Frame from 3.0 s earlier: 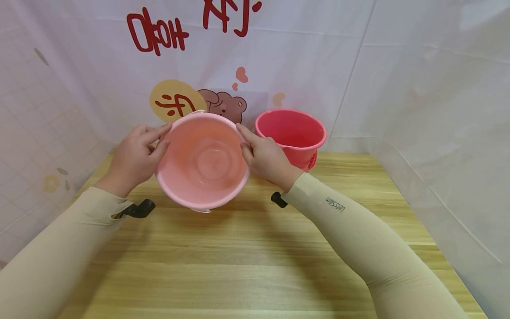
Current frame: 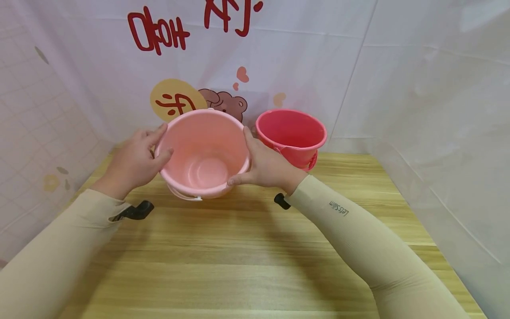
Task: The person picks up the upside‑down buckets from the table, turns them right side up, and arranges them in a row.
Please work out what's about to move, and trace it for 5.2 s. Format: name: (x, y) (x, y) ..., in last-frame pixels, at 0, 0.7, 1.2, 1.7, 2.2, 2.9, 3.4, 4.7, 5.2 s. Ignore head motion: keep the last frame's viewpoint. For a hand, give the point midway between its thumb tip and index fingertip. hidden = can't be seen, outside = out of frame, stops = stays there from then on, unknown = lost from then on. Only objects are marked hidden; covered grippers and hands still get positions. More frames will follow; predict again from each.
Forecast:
light pink plastic bucket: (204, 155) (206, 154) (206, 153) (207, 153) (206, 152) (205, 152) (206, 152) (207, 150) (211, 147)
left hand: (170, 134) (175, 138) (176, 141) (178, 144) (176, 142) (174, 138) (176, 138) (180, 132) (184, 129)
right hand: (228, 152) (232, 150) (235, 149) (231, 148) (232, 146) (232, 143) (230, 143) (231, 135) (234, 134)

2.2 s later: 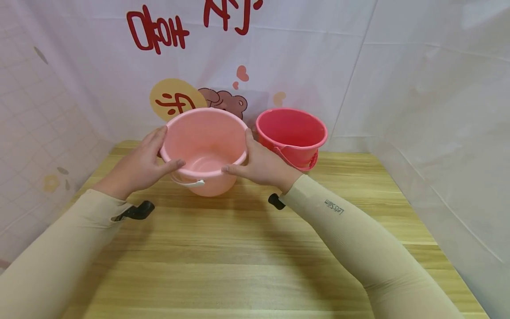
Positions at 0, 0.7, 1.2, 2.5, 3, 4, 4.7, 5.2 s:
light pink plastic bucket: (206, 152) (205, 152) (206, 152) (207, 149) (211, 146) (213, 143) stops
left hand: (175, 141) (174, 138) (176, 138) (179, 132) (184, 128) (187, 124) stops
right hand: (232, 145) (232, 143) (230, 142) (231, 135) (234, 133) (237, 128) stops

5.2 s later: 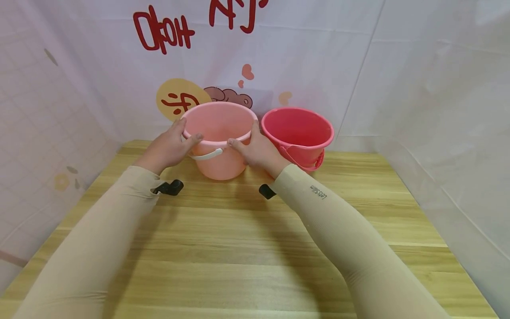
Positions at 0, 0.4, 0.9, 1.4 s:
left hand: (195, 122) (195, 123) (196, 124) (199, 134)

